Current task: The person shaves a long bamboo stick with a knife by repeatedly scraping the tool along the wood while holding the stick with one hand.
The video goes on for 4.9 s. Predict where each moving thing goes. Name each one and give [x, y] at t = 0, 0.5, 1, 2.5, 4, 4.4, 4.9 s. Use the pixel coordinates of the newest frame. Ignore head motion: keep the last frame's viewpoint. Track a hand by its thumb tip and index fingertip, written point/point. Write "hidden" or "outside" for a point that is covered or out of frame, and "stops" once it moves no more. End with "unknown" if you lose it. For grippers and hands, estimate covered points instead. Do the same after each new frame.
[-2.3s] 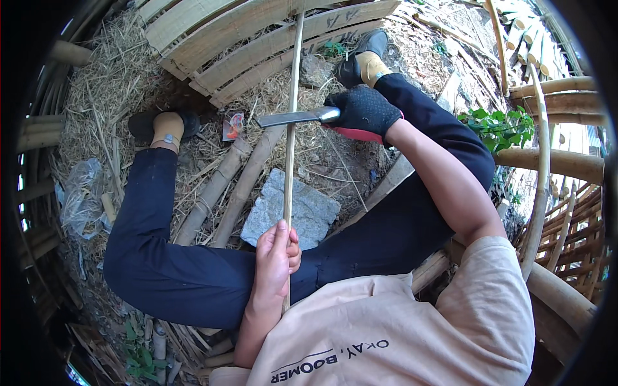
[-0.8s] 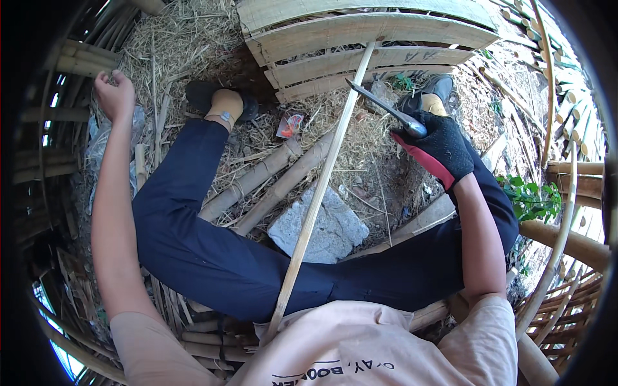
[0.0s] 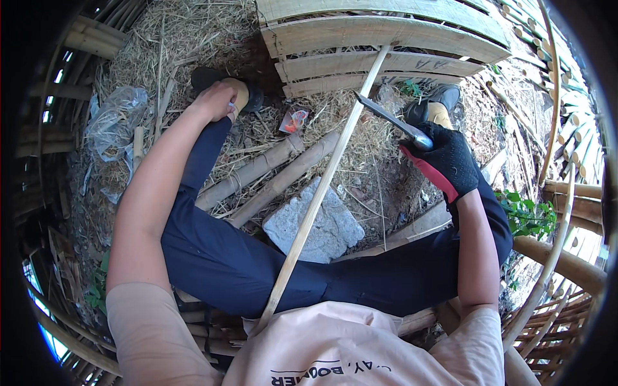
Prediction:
long thin bamboo stick: [323, 185] [323, 185] [323, 185] [346, 177] [325, 176] [327, 178] [330, 179]
metal knife: [403, 126] [405, 131] [410, 126] [400, 115] [353, 154] [345, 169] [349, 170]
left hand: [231, 103]/[230, 99] [224, 104]/[216, 107] [177, 112]/[185, 114] [322, 205]/[321, 205] [318, 177]/[328, 189] [322, 182]/[331, 197] [321, 180]/[330, 195]
right hand: [404, 147]/[414, 139] [403, 148]/[411, 138] [406, 148]/[418, 142] [400, 147]/[408, 133] [361, 172]/[372, 161] [352, 182]/[361, 167] [359, 180]/[362, 167]

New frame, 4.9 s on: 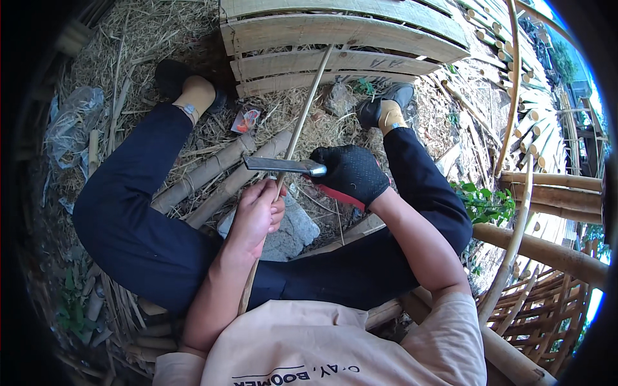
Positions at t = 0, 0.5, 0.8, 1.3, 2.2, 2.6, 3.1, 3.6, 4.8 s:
long thin bamboo stick: [282, 177] [282, 177] [281, 173] [278, 175] [277, 176] [280, 172] [283, 172] [286, 161] [288, 173]
metal knife: [300, 168] [299, 169] [323, 134] [301, 166] [329, 130] [311, 143] [339, 126] [301, 170] [351, 119]
right hand: [310, 178]/[313, 164] [319, 172]/[318, 162] [340, 147]/[343, 144] [316, 172]/[322, 163] [341, 145]/[346, 143] [332, 152]/[334, 149] [346, 141]/[354, 138] [325, 173]/[323, 166] [357, 134]/[365, 133]

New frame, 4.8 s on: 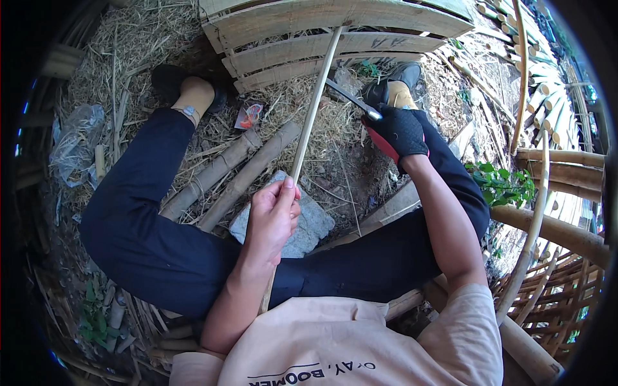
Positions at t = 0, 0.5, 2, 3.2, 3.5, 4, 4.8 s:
metal knife: [359, 104] [328, 146] [334, 117] [347, 109] [318, 147] [344, 110] [339, 116]
left hand: [289, 176]/[299, 196] [284, 174]/[297, 191] [280, 176]/[293, 193] [276, 175]/[288, 193] [277, 175]/[289, 192] [281, 176]/[292, 194] [276, 177]/[288, 195]
right hand: [366, 120]/[375, 117] [334, 155]/[342, 147] [346, 130]/[352, 127] [353, 126]/[358, 123] [331, 154]/[335, 148] [354, 126]/[358, 123] [349, 134]/[350, 128]

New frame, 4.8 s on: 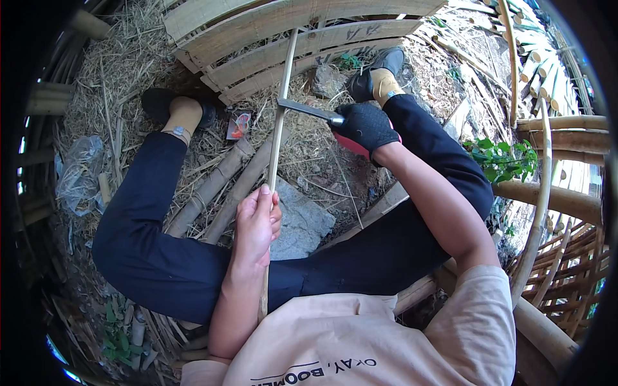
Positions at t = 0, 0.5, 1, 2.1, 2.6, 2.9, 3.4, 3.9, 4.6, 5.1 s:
long thin bamboo stick: [273, 171] [278, 161] [277, 169] [280, 168] [287, 171] [282, 172] [282, 169] [280, 177] [283, 173] [288, 168]
metal knife: [322, 114] [297, 166] [304, 139] [302, 145] [309, 141] [304, 149] [330, 106] [299, 158] [302, 152] [335, 98]
left hand: [265, 184]/[278, 199] [269, 184]/[282, 200] [268, 185]/[281, 200] [273, 186]/[285, 201] [278, 183]/[290, 199] [275, 185]/[287, 201] [274, 185]/[286, 202] [275, 188]/[287, 206] stops
right hand: [334, 131]/[335, 124] [316, 166]/[318, 158] [328, 143]/[327, 137] [325, 148]/[326, 142] [323, 143]/[327, 137] [322, 153]/[326, 147] [342, 121]/[346, 118] [320, 157]/[321, 149] [321, 154]/[325, 147] [349, 112]/[352, 108]

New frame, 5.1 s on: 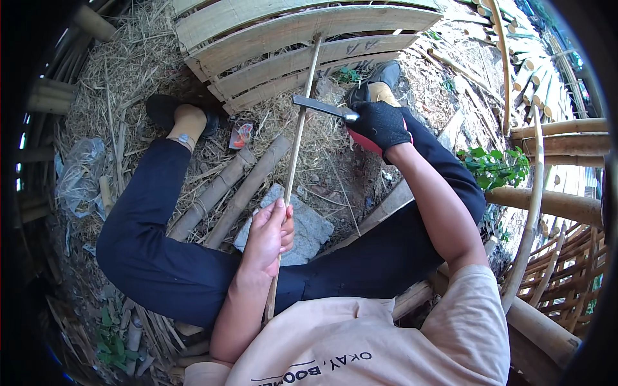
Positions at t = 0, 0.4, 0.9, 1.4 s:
metal knife: [335, 110] [305, 158] [328, 123] [309, 149]
right hand: [348, 123]/[351, 120] [326, 161]/[326, 155] [346, 130]/[351, 128] [334, 151]/[333, 146]

